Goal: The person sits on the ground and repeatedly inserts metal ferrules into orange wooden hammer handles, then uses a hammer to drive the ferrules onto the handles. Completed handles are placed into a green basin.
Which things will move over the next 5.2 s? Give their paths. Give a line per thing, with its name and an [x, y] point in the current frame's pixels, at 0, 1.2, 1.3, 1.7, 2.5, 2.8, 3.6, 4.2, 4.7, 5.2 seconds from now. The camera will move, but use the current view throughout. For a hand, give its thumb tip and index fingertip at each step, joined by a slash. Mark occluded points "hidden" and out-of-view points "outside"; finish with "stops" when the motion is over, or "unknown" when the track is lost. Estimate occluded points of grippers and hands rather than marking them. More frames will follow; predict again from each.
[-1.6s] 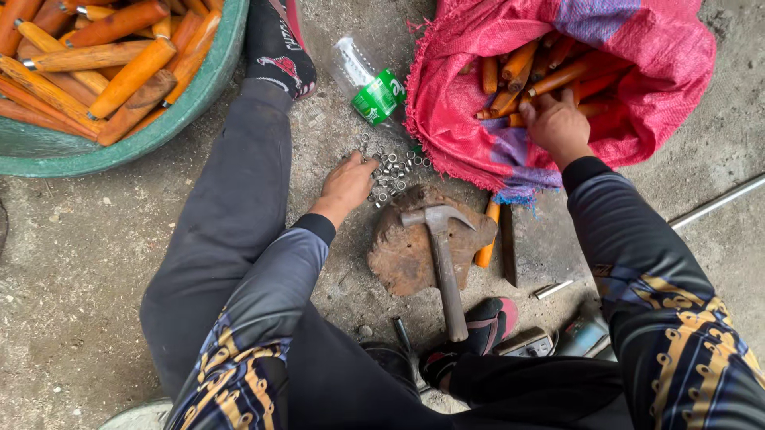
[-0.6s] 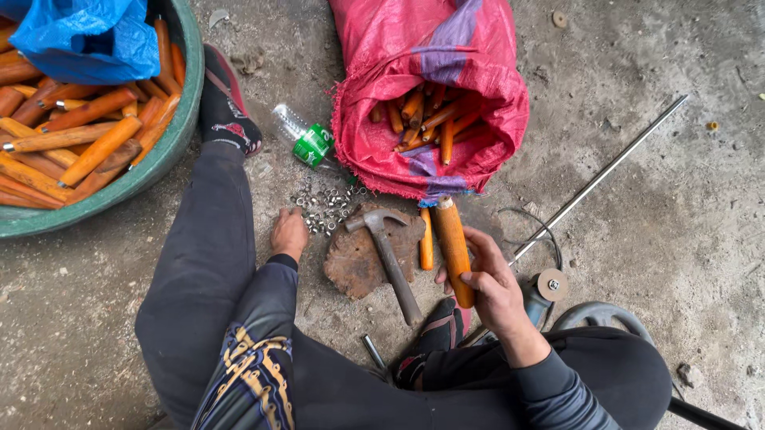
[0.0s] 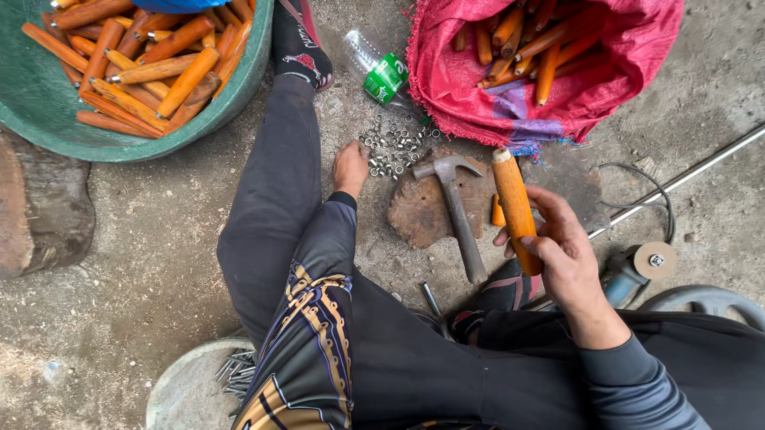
yellow-orange wooden handle: [516, 211] [486, 218] [480, 215] [475, 214] [474, 210] [482, 202] [484, 198] [480, 202] [486, 215] [481, 209]
small metal ferrule: hidden hidden hidden hidden hidden hidden hidden [431, 149] [438, 174] [439, 181]
left hand: [361, 150]/[361, 148] [369, 170]/[363, 163] [370, 168]/[363, 164] [373, 182]/[373, 163] [402, 161]/[396, 141] [405, 164]/[409, 146] [411, 146]/[404, 134] [424, 151]/[426, 141] [433, 178]/[435, 165] [436, 182]/[438, 171]
right hand: [528, 244]/[521, 189] [499, 247]/[492, 200] [495, 245]/[487, 200] [492, 245]/[486, 202] [488, 240]/[482, 201] [497, 235]/[490, 195] [496, 232]/[492, 190] [485, 227]/[488, 194] [489, 240]/[493, 202] [495, 238]/[494, 200]

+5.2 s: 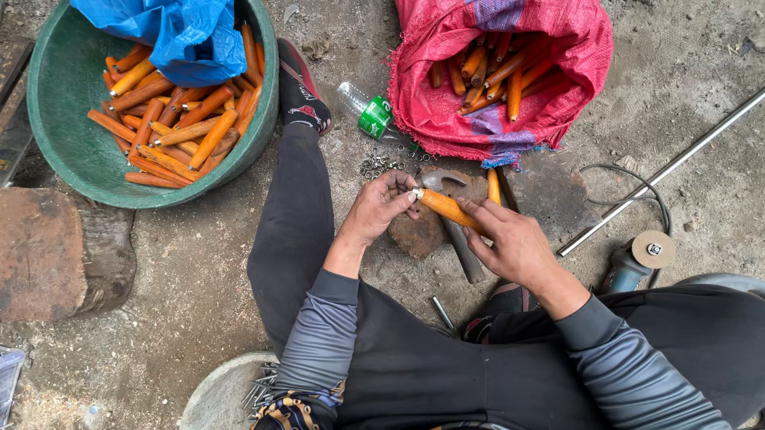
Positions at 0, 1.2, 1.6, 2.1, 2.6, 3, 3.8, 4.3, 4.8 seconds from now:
claw hammer: [452, 225] [480, 179] [465, 205] [467, 205] [466, 211] [492, 199] [502, 181] [502, 187] [486, 202]
yellow-orange wooden handle: [454, 211] [421, 184] [427, 188] [430, 188] [431, 193] [438, 184] [442, 183] stops
small metal ferrule: [417, 193] [420, 173] hidden hidden hidden [440, 177] [446, 175] stops
left hand: [413, 194]/[415, 187] [432, 178]/[429, 167] [442, 185]/[436, 164] [446, 186]/[438, 166] [455, 187]/[448, 165] [457, 186]/[445, 161] [460, 178]/[450, 161] [456, 182]/[449, 161] [464, 186]/[449, 165]
right hand: [468, 234]/[461, 201] [472, 200]/[484, 205] [464, 235]/[487, 224] [466, 236]/[490, 228] [471, 242]/[495, 218] [486, 236]/[515, 220] [498, 234]/[529, 228] [490, 231]/[520, 219] [482, 242]/[504, 231]

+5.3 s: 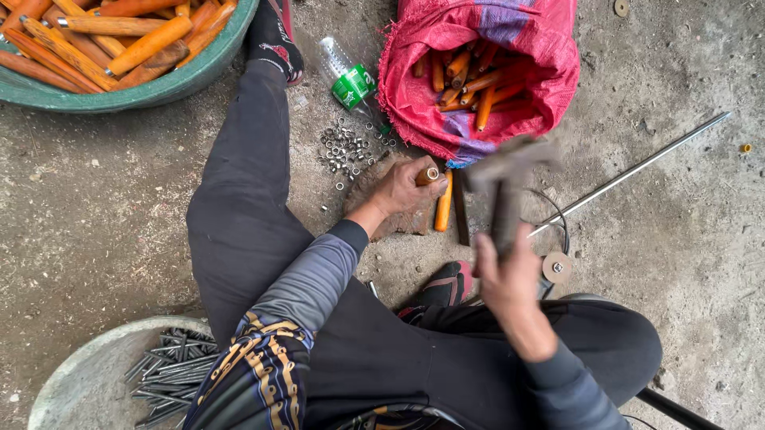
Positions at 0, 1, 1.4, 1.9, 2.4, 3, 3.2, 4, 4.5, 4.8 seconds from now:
claw hammer: [506, 205] [460, 211] [494, 205] [476, 217] [474, 209] [458, 209] [493, 209] [458, 223] [425, 208] [430, 229]
yellow-orange wooden handle: [423, 179] [421, 183] [424, 181] [421, 184] [421, 178] [418, 176] [423, 174] [383, 163] [281, 27] [281, 27]
small metal ferrule: [433, 173] [433, 174] [433, 175] [430, 177] [431, 165] [433, 151] [434, 146] [348, 125] hidden hidden
left hand: [444, 188]/[433, 178] [445, 187]/[436, 178] [445, 186]/[435, 174] [443, 188]/[433, 175] [443, 188]/[432, 177] [438, 183]/[432, 170] [437, 175]/[426, 158] [351, 127]/[365, 129] [328, 101]/[334, 101] [386, 144]/[389, 141]
right hand: [479, 235]/[499, 237] [450, 235]/[476, 234] [470, 232]/[489, 235] [459, 236]/[485, 236] [456, 232]/[484, 231] [445, 236]/[466, 236] [474, 227]/[481, 238] [444, 235]/[450, 243] [407, 239]/[426, 232] [438, 221]/[446, 229]

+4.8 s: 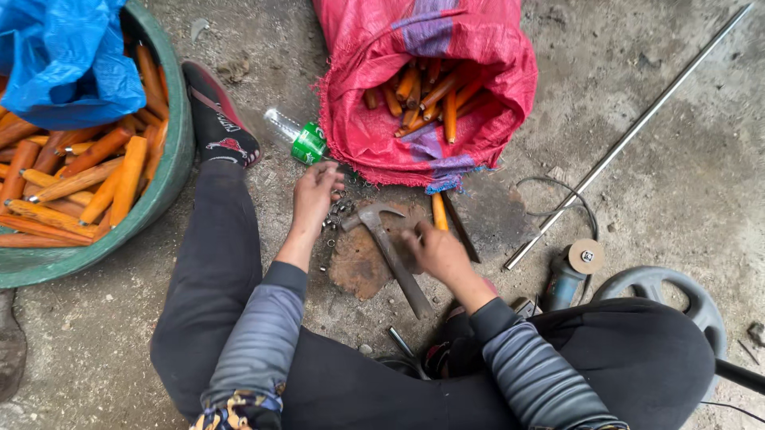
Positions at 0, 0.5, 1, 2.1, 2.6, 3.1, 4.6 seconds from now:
bright orange wooden handle: [449, 116] [448, 121] [423, 202] [394, 211] [386, 215] [387, 217] [407, 284]
left hand: [332, 174]/[336, 168] [455, 145]/[445, 120] [391, 170]/[402, 174] [315, 206]/[303, 197] [315, 197]/[306, 189] [314, 190]/[299, 187] [357, 233]/[361, 233]
right hand: [408, 235]/[422, 238] [416, 224]/[426, 221] [414, 233]/[433, 214] [395, 243]/[413, 232] [390, 247]/[409, 236] [391, 248]/[411, 234] [410, 290]/[427, 273]

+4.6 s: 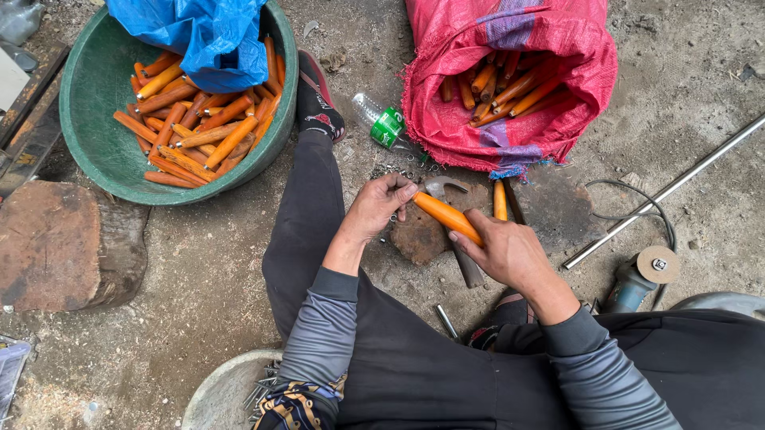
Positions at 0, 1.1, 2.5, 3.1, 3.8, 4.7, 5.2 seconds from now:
claw hammer: [457, 233] [472, 210] [479, 198] [457, 209] [481, 209] [467, 209] [500, 199]
bright orange wooden handle: [449, 217] [405, 181] [442, 184] [432, 187] [435, 183] [432, 189] [431, 169]
small metal ferrule: [412, 192] [403, 171] [446, 178] [441, 177] [436, 176] [435, 162] [434, 154]
left hand: [413, 189]/[417, 193] [430, 170]/[423, 181] [464, 185]/[459, 181] [456, 187]/[456, 176] [463, 187]/[455, 175] [459, 188]/[458, 169] [459, 172]/[451, 159]
right hand: [452, 238]/[471, 228] [462, 215]/[471, 224] [476, 235]/[502, 235] [457, 237]/[483, 233] [479, 231]/[495, 234] [464, 237]/[490, 235] [494, 211]/[499, 226]

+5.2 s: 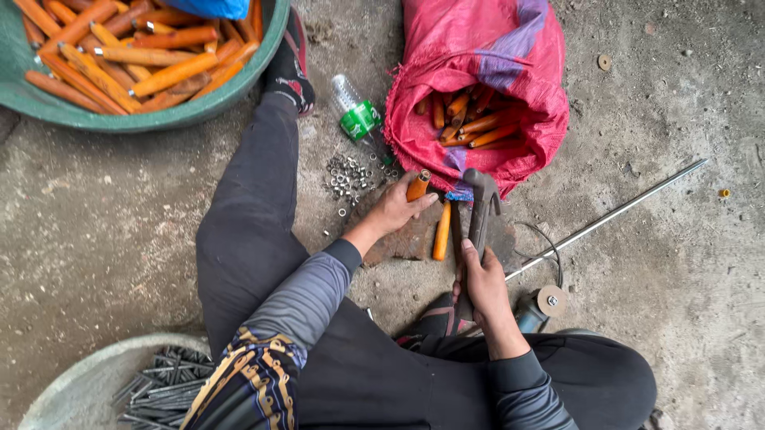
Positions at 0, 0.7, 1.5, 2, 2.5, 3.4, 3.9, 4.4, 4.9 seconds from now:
claw hammer: [477, 233] [465, 232] [446, 226] [444, 229] [424, 236] [414, 224] stops
bright orange wooden handle: [416, 190] [415, 205] [407, 202] [396, 195] [241, 75] [182, 70] stops
reddish-brown wooden handle: hidden hidden hidden hidden hidden hidden [497, 153] [474, 241] [462, 240]
small metal ferrule: [424, 177] [425, 197] [410, 190] [402, 186] [236, 56] [224, 48] stops
left hand: [435, 199]/[426, 186] [436, 210]/[423, 205] [425, 214]/[423, 209] [416, 198]/[409, 190] [253, 74]/[227, 59] [318, 157]/[321, 142] [341, 191]/[345, 183] [339, 187]/[335, 177] [345, 175]/[342, 161]
right hand: [466, 242]/[464, 256] [456, 246]/[457, 260] [448, 261]/[462, 271] [446, 245]/[449, 257] [411, 251]/[430, 253] [474, 160]/[485, 138] [486, 152]/[497, 163] [466, 233]/[461, 242] [452, 238]/[455, 252]

